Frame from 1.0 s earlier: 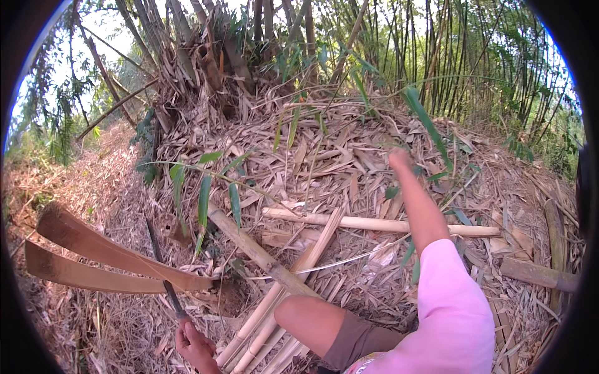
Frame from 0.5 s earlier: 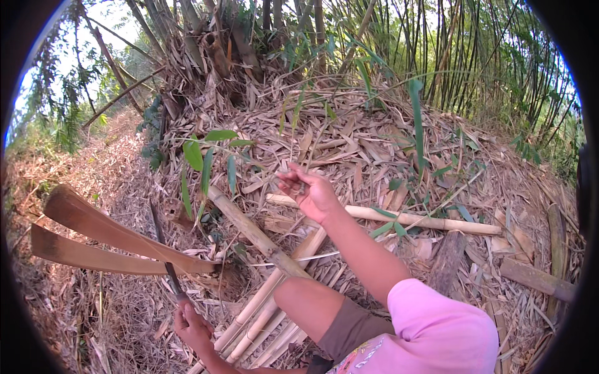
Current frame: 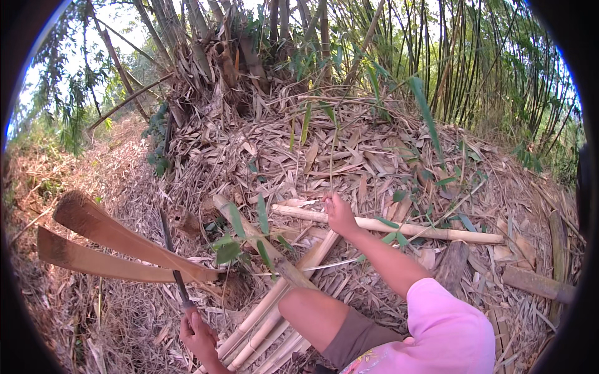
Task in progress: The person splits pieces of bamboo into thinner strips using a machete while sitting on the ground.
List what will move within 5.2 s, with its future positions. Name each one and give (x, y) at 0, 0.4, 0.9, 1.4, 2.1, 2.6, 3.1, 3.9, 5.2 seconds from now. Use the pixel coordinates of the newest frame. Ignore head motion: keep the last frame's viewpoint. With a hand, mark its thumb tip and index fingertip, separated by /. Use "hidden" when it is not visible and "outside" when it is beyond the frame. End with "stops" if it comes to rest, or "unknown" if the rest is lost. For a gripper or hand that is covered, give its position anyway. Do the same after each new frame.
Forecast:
machete: (176, 271) (174, 272) (166, 278) (161, 275) (166, 275) (175, 285) (172, 278) (201, 296) (206, 286)
partly split bamboo piece: (126, 252) (117, 265) (146, 285) (147, 282) (148, 281) (134, 288) (115, 264) (169, 248) (166, 258)
thin leafy bamboo branch: (251, 238) (304, 249) (401, 187) (401, 214) (393, 229) (367, 290) (252, 231) (241, 232) (241, 232)
left hand: (191, 312)/(198, 318) (187, 313)/(194, 316) (184, 318)/(190, 320) (176, 317)/(183, 319) (184, 321)/(190, 323) (184, 326)/(189, 323) (183, 318)/(190, 320) (209, 340)/(199, 336) (73, 245)/(84, 240)
right hand: (328, 200)/(325, 201) (350, 183)/(344, 178) (389, 131)/(384, 128) (378, 179)/(379, 177) (381, 236)/(383, 219) (361, 254)/(374, 232) (325, 195)/(332, 192) (214, 315)/(222, 315) (218, 307)/(223, 298)

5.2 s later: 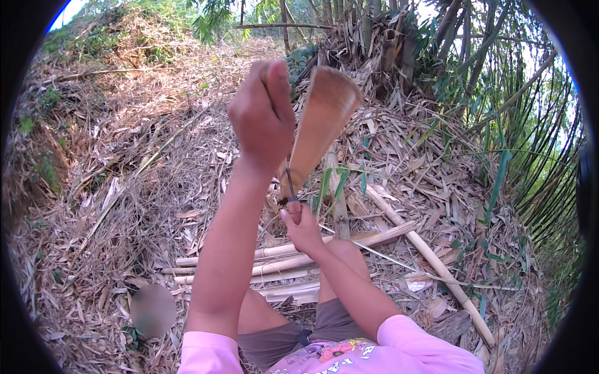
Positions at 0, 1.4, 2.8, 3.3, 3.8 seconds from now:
machete: (291, 190) (227, 197) (223, 197) (218, 203) (209, 201)
partly split bamboo piece: (304, 140) (198, 208) (206, 212) (211, 212) (221, 213)
thin leafy bamboo branch: (342, 173) (342, 173) (394, 301) (440, 311) (474, 291)
left hand: (292, 69)/(288, 75) (231, 238)/(232, 244) (229, 240)/(231, 245) (223, 241)/(225, 249) (215, 244)/(218, 258)
right hand: (287, 211)/(294, 208) (349, 220)/(351, 220) (429, 257)/(421, 261) (429, 269)/(433, 270) (425, 258)/(428, 257)

